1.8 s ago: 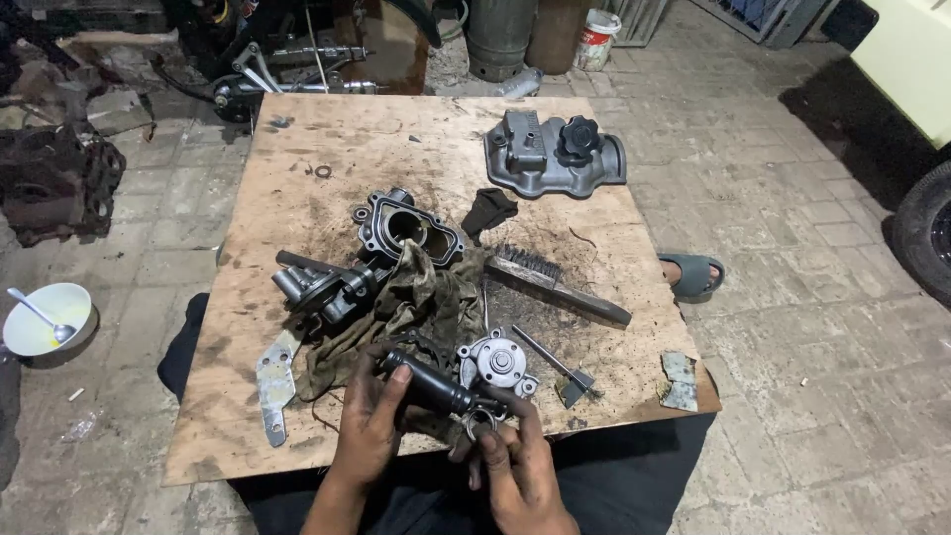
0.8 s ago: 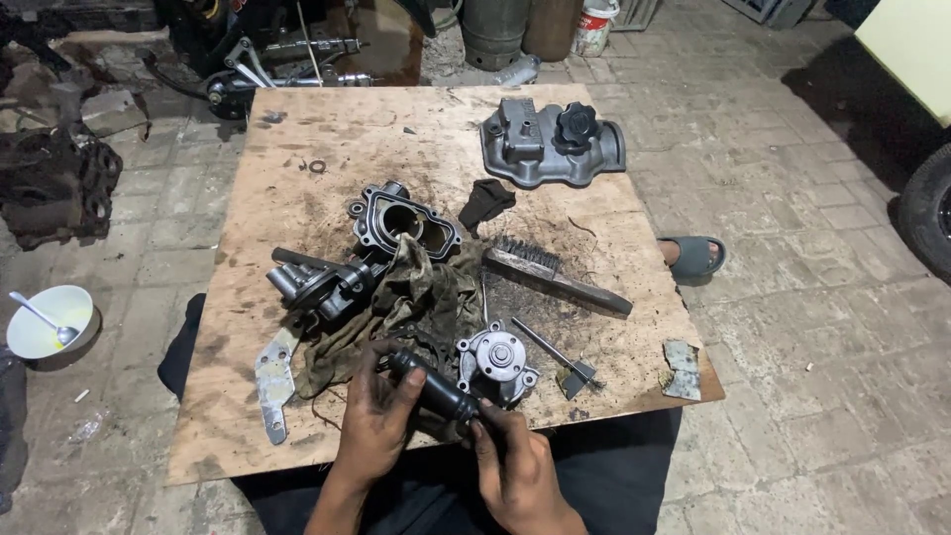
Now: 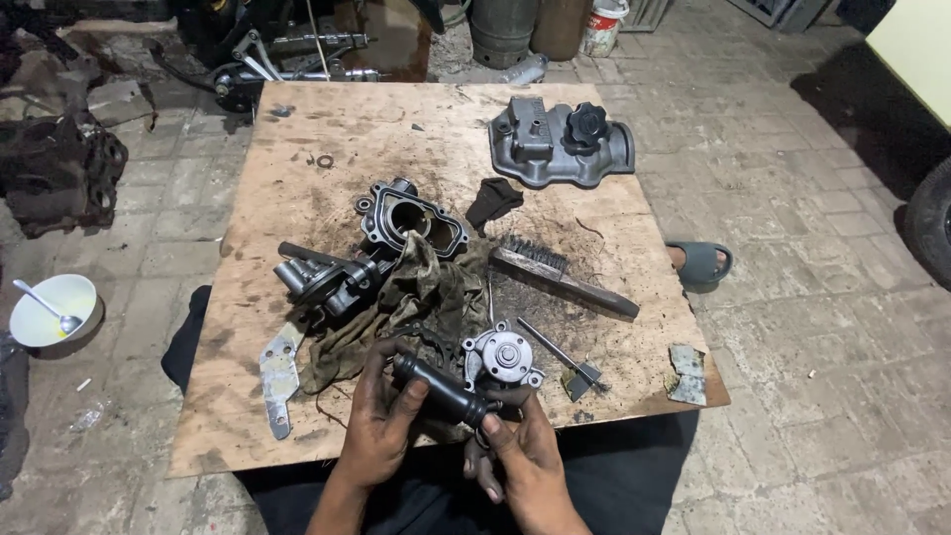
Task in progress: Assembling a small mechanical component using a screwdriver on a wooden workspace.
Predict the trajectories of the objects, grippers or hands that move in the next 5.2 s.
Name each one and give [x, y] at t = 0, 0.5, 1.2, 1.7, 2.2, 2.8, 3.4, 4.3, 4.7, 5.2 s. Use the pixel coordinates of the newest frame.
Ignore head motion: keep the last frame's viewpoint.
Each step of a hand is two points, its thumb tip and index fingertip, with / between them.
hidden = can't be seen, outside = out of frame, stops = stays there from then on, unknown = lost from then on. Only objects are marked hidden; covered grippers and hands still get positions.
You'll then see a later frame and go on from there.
small metal coil spring: [484, 434] [485, 426] [491, 433] [488, 437] [474, 432] [480, 442] [480, 428] [498, 419] [490, 426] [489, 425]
left hand: [423, 384]/[413, 351] [416, 373]/[412, 352] [431, 388]/[422, 352] [423, 383]/[418, 359] [419, 374]/[415, 354] [422, 377]/[418, 360] [415, 371]/[413, 349] [406, 367]/[402, 346] [406, 365]/[402, 344] [423, 374]/[416, 348]
right hand: [485, 413]/[488, 407] [471, 442]/[497, 395] [499, 411]/[491, 438] [502, 402]/[471, 471] [467, 449]/[486, 410] [492, 415]/[473, 448] [462, 445]/[493, 397] [486, 420]/[488, 420] [475, 427]/[477, 424] [478, 429]/[481, 419]

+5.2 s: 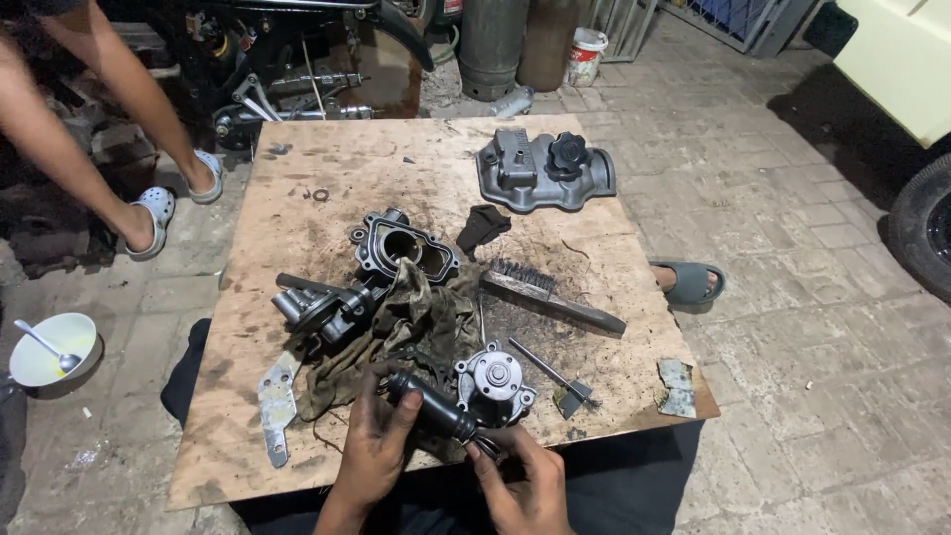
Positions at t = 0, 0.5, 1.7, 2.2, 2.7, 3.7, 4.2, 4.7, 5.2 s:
small metal coil spring: [484, 446] [485, 446] [481, 450] [475, 452] [463, 461] [478, 454] [514, 425] [532, 405] [544, 407]
left hand: [419, 397]/[412, 372] [416, 399]/[406, 379] [422, 403]/[408, 385] [407, 400]/[404, 376] [414, 400]/[406, 382] [414, 398]/[410, 378] [400, 393]/[389, 372] [413, 398]/[398, 375] [417, 398]/[403, 374]
right hand: [473, 450]/[476, 440] [473, 447]/[487, 461] [466, 449]/[489, 467] [452, 472]/[469, 453] [451, 481]/[471, 448] [492, 431]/[483, 477] [536, 415]/[521, 441] [530, 406]/[536, 397] [540, 403]/[549, 412]

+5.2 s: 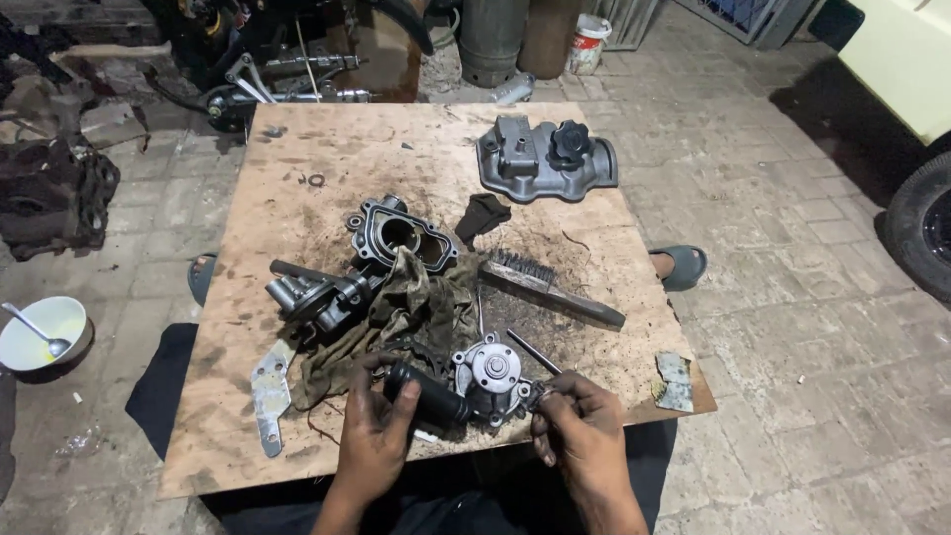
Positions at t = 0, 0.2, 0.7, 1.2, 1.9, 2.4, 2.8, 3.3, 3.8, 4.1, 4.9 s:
black metal tube: [428, 395] [430, 396] [427, 394] [412, 379] hidden hidden [408, 397] stops
small metal coil spring: [544, 400] [546, 393] [537, 390] [530, 397] [477, 421] [480, 432] [483, 429] [483, 432] [486, 436] [473, 440] [469, 453]
left hand: [416, 389]/[402, 364] [416, 390]/[401, 365] [417, 390]/[401, 364] [432, 387]/[404, 346] [460, 419]/[458, 406] [467, 438]/[465, 417] [481, 474]/[464, 410] [473, 457]/[468, 412] [472, 448]/[470, 422] [473, 455]/[456, 414] [466, 475]/[468, 416]
right hand: [540, 396]/[548, 404] [549, 395]/[556, 373] [539, 390]/[553, 389] [529, 400]/[532, 401] [479, 432]/[491, 431] [482, 435]/[491, 438] [486, 424]/[494, 439] [488, 420]/[491, 431] [495, 421]/[488, 447] [486, 442]/[463, 452] [477, 469]/[470, 469]

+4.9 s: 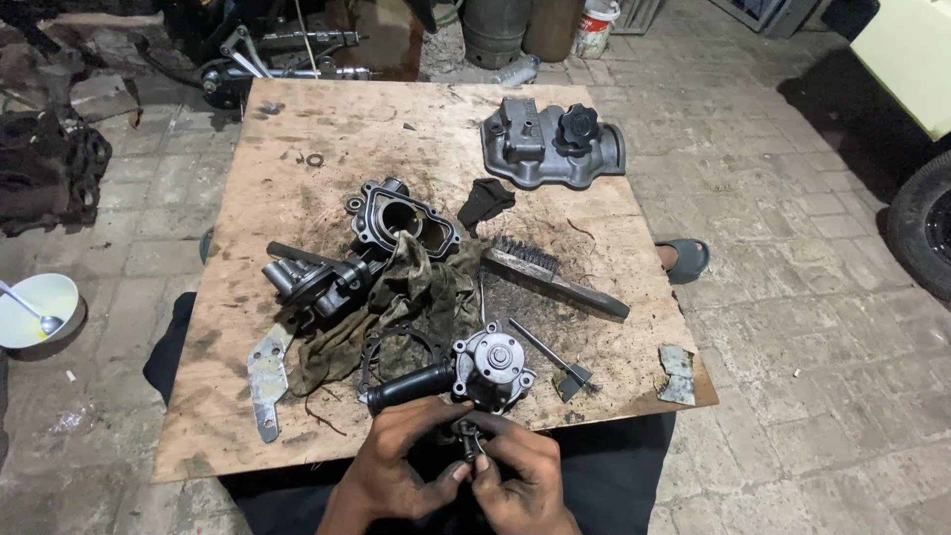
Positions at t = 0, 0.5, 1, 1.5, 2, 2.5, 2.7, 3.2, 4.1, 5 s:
small metal coil spring: [471, 443] [464, 443] [459, 444] [454, 449] [513, 402] [531, 363] [532, 357] [522, 351] [519, 365] [514, 378]
left hand: [467, 465]/[470, 405] [461, 464]/[465, 411] [452, 462]/[460, 413] [448, 458]/[458, 424] [453, 444]/[463, 397] [455, 440]/[463, 402] [455, 439]/[461, 400] [455, 437]/[463, 402] [459, 438]/[465, 398] [606, 398]/[624, 385]
right hand: [479, 460]/[470, 459] [469, 458]/[471, 462] [465, 465]/[466, 467] [456, 466]/[469, 484] [501, 426]/[511, 419] [523, 384]/[534, 382] [523, 375]/[549, 375] [524, 369]/[532, 352] [508, 382]/[518, 366] [518, 391]/[521, 385]

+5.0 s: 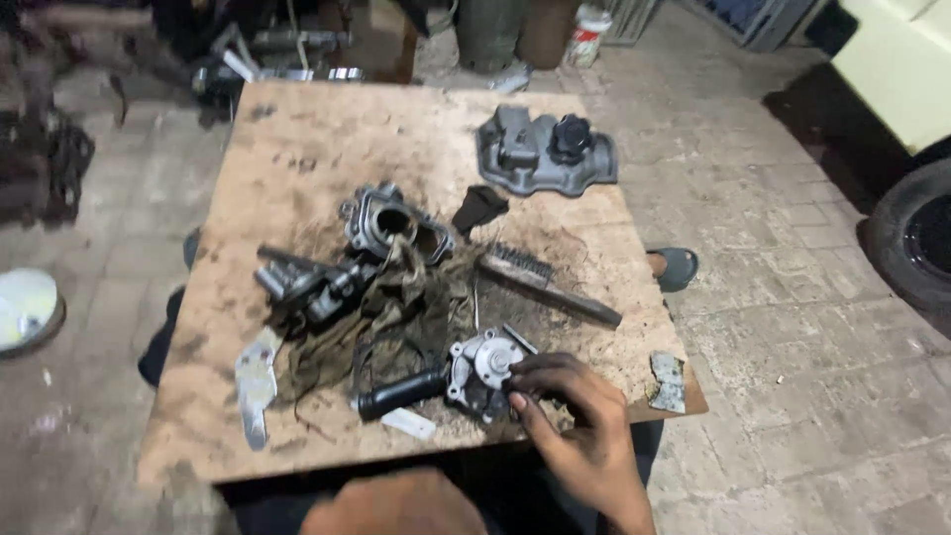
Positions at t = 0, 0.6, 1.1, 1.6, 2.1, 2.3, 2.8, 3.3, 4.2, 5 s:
small metal coil spring: [514, 386] [522, 373] [508, 385] [518, 376] [518, 372] [523, 368] [520, 382] [517, 380] [508, 381] [504, 376]
left hand: [609, 412]/[627, 399] outside/[144, 515] [500, 397]/[502, 361] [501, 380]/[509, 361] [494, 380]/[505, 342] [496, 383]/[504, 345] [496, 387]/[508, 366] [506, 384]/[510, 361] [497, 381]/[501, 348] [499, 369]/[491, 359]
right hand: [518, 399]/[521, 393] [519, 388]/[525, 379] [510, 394]/[518, 382] [514, 395]/[523, 377] [529, 389]/[531, 368] [536, 380]/[537, 359] [542, 384]/[530, 376] [531, 385]/[533, 359] [519, 376]/[518, 358] [518, 373]/[517, 351]

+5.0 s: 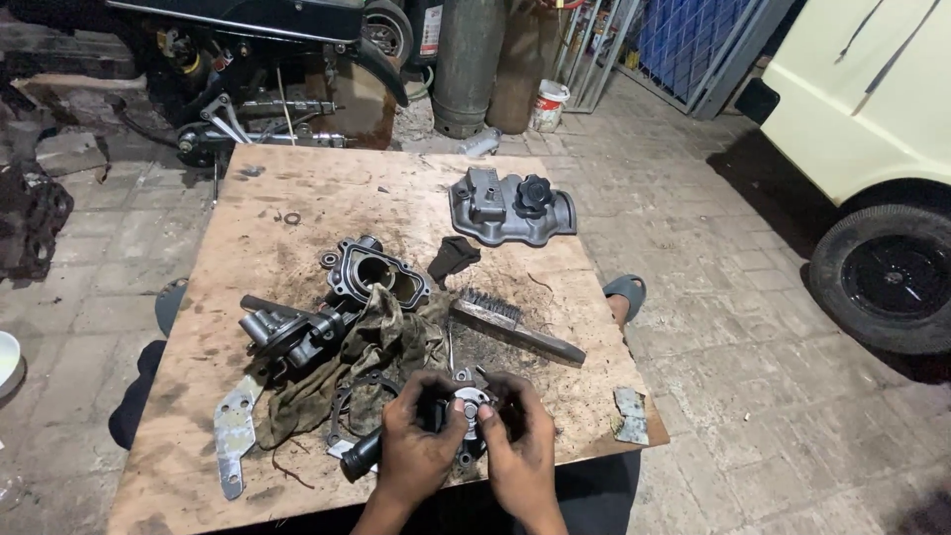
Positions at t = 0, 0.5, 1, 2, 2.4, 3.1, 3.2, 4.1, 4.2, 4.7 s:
small metal coil spring: [470, 409] [469, 407] [472, 411] [475, 424] [478, 413] [512, 412] [505, 413] stops
right hand: [481, 404]/[481, 385] [483, 399]/[478, 401] [485, 401]/[481, 399] [487, 417]/[477, 398] [492, 409]/[485, 397] [510, 418]/[511, 395] [510, 421]/[506, 392] [506, 428]/[498, 400] [511, 420]/[505, 395] [512, 432]/[505, 407]

